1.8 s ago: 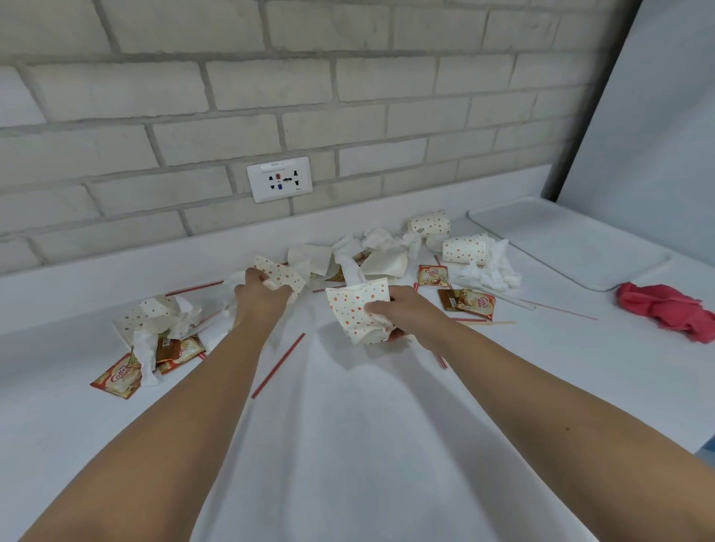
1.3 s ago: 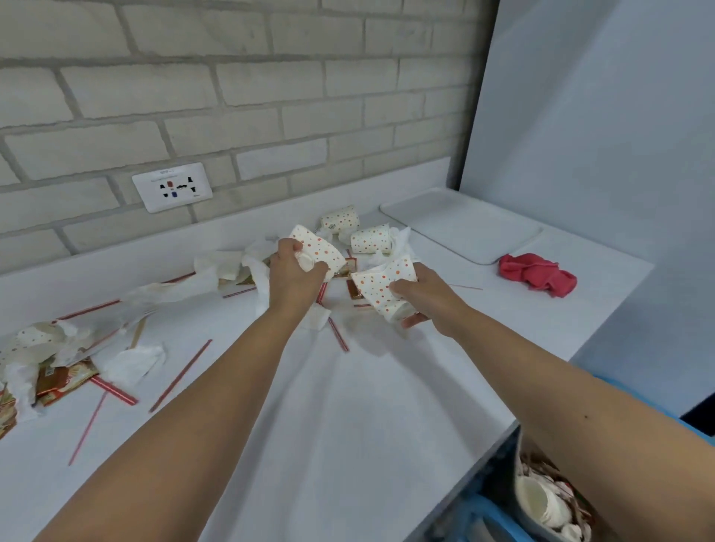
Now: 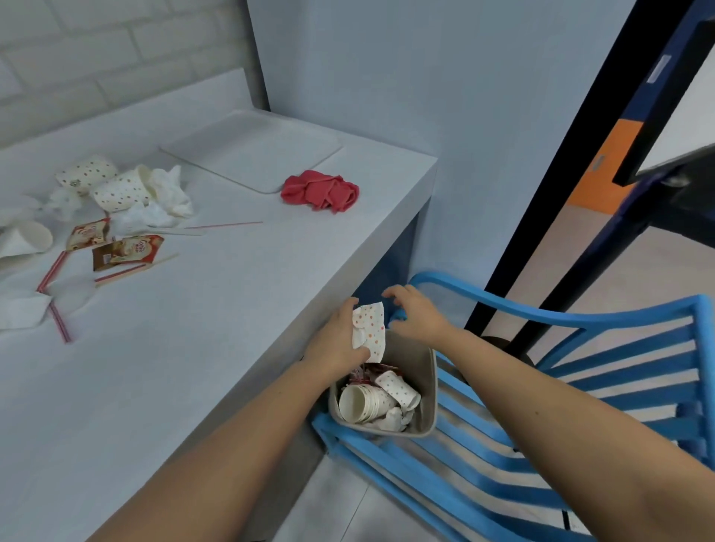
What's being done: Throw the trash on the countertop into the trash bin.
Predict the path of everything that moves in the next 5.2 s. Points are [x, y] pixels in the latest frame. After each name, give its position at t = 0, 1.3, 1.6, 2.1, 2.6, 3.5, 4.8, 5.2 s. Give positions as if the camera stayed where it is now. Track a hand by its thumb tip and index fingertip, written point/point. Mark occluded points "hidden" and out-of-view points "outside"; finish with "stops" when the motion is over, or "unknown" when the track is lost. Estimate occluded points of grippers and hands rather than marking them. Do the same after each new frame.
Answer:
flattened polka-dot paper cup: [369, 331] [379, 359] stops
left hand: [367, 349]/[358, 297] [312, 283]/[318, 285] [209, 282]/[217, 288] outside outside outside outside outside
right hand: [389, 322]/[383, 295] [320, 286]/[328, 292] [225, 281]/[246, 290] outside/[22, 336] outside outside outside outside

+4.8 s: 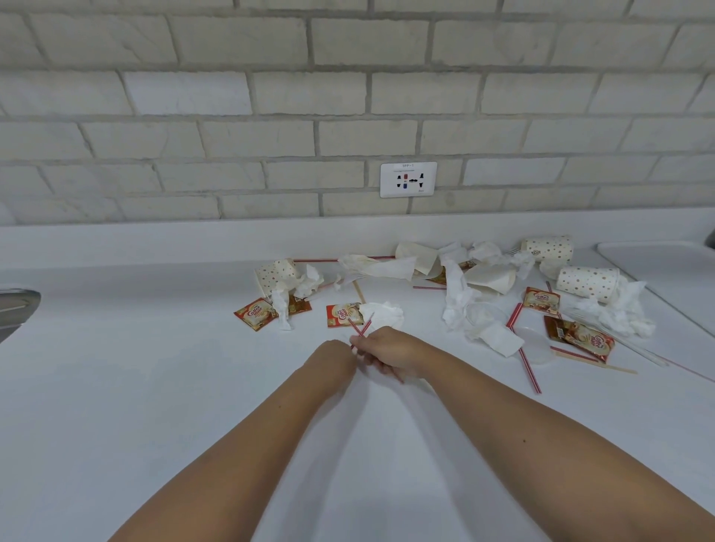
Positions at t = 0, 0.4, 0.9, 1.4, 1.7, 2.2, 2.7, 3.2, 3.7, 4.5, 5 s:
bunch of red straws: [374, 349] [408, 324] [382, 309] [432, 321] [520, 344] outside outside hidden hidden hidden hidden
red and cream creamer packet: [344, 315] [344, 315] [347, 330] [380, 316] [477, 334] outside outside outside stops
small crumpled white tissue: [383, 315] [383, 315] [375, 315] [412, 329] [506, 360] outside hidden hidden hidden hidden hidden
left hand: [345, 359]/[343, 356] [373, 318]/[367, 327] [357, 332]/[336, 313] [384, 307]/[390, 312] [485, 328]/[493, 329] outside outside outside outside [464, 323]/[457, 346] [325, 299]/[317, 296]
right hand: [349, 338]/[360, 363] [397, 310]/[392, 324] [387, 320]/[388, 318] [411, 328]/[426, 327] [500, 349]/[507, 348] outside outside outside outside [502, 393]/[510, 402] [390, 345]/[394, 350]

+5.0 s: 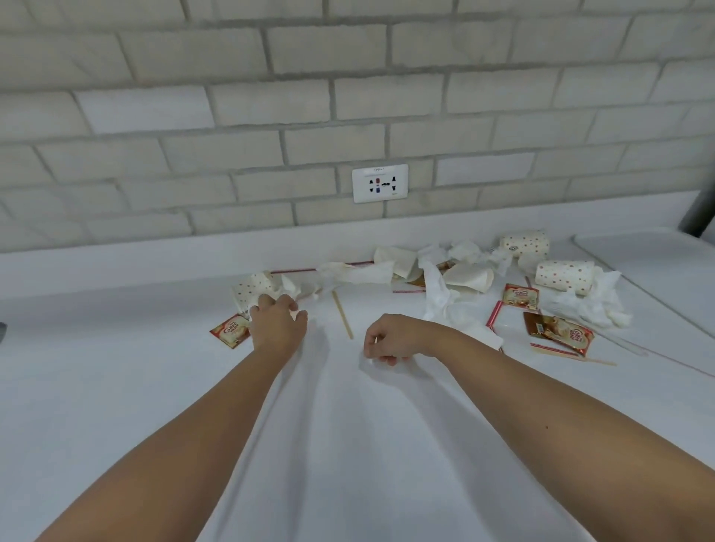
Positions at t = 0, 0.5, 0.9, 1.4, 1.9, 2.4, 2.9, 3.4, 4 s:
twisted white tissue: [288, 287] [298, 281] [303, 279] [276, 263] [275, 270] [404, 288] outside outside outside
long white tissue: [356, 273] [356, 273] [340, 270] [352, 265] [366, 277] [465, 282] outside outside outside
left hand: [299, 310]/[291, 307] [299, 295]/[291, 284] [295, 300]/[294, 301] [261, 272]/[271, 262] [264, 260]/[270, 270] [395, 279]/[397, 286] outside outside outside
right hand: [365, 353]/[370, 357] [355, 304]/[353, 298] [363, 284]/[353, 256] [354, 255]/[351, 255] [330, 250]/[348, 238] [460, 282]/[451, 266] outside outside outside

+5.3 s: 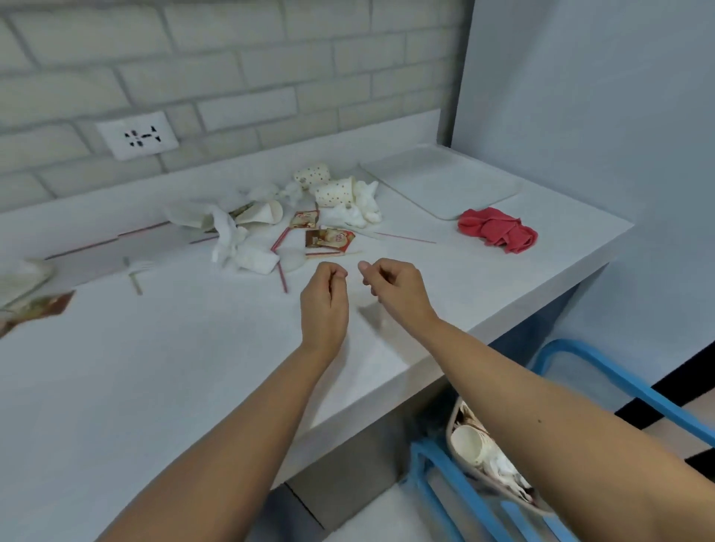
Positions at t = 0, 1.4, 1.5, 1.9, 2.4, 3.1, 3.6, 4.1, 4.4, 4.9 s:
creamer and brown coffee packets: [34, 311] [41, 308] [41, 311] [35, 319] [44, 328] [48, 328] [50, 329] [55, 328] [57, 328] [95, 327]
bunch of stirrers and plastic fork: [133, 276] [133, 276] [133, 276] [133, 276] [133, 276] [64, 292] [99, 301] [127, 267] [126, 276] [142, 283]
left hand: [334, 273]/[347, 276] [36, 309]/outside [29, 313]/outside [11, 328]/outside [34, 328]/[14, 321] [21, 326]/[24, 322] [24, 323]/[22, 324] [26, 324]/[23, 324] [30, 323]/[26, 324] [67, 322]/[63, 324]
right hand: [360, 263]/[370, 292] [111, 278]/[100, 275] [108, 276]/[98, 274] [94, 293]/[84, 294] [66, 310]/[68, 306] [72, 286]/[72, 291] [101, 286]/[99, 279] [135, 267]/[137, 262] [136, 276]/[138, 273] [159, 290]/[162, 281]

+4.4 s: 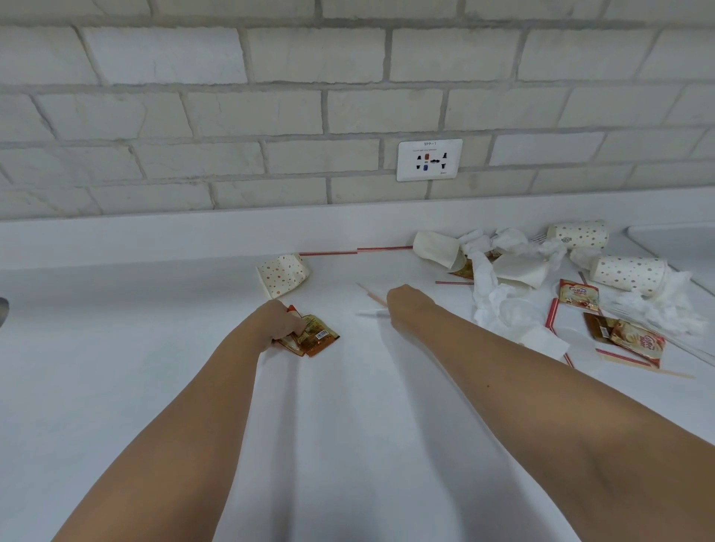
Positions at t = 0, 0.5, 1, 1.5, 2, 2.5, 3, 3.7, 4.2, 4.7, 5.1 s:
creamer and brown coffee packets: [307, 334] [338, 345] [471, 374] outside outside outside stops
bunch of stirrers and plastic fork: [381, 304] [410, 327] [610, 389] outside outside outside outside hidden hidden hidden hidden
left hand: [301, 329]/[296, 328] [335, 343]/[328, 342] [494, 389]/[495, 388] outside outside outside outside outside [491, 364]/[466, 336] [354, 310]/[343, 302] [300, 275]/[295, 268]
right hand: [402, 313]/[397, 306] [425, 340]/[422, 326] [569, 380]/[571, 388] outside outside outside outside outside [550, 407]/[530, 370] [450, 334]/[441, 306] [448, 291]/[446, 276]

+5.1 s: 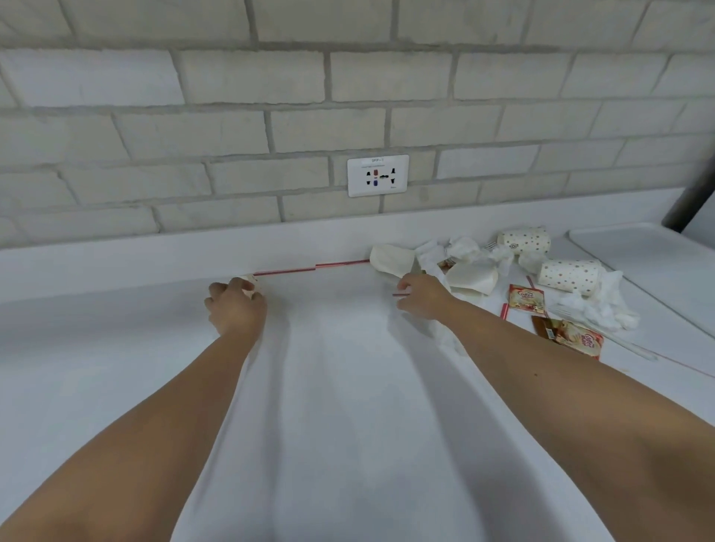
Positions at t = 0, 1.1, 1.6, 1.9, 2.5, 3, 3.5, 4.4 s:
crushed polka-dot paper cup: [245, 287] [256, 305] [293, 284] [345, 275] [564, 304] outside outside outside
flattened white paper cup: [392, 259] [380, 263] [392, 242] [430, 256] [713, 355] outside outside outside
left hand: [252, 297]/[248, 289] [272, 304]/[234, 282] [295, 276]/[261, 251] [352, 270]/[326, 250] [628, 308]/[589, 267] outside outside outside
right hand: [402, 302]/[401, 287] [404, 267]/[395, 248] [417, 236]/[407, 225] [450, 242]/[448, 229] outside outside outside outside

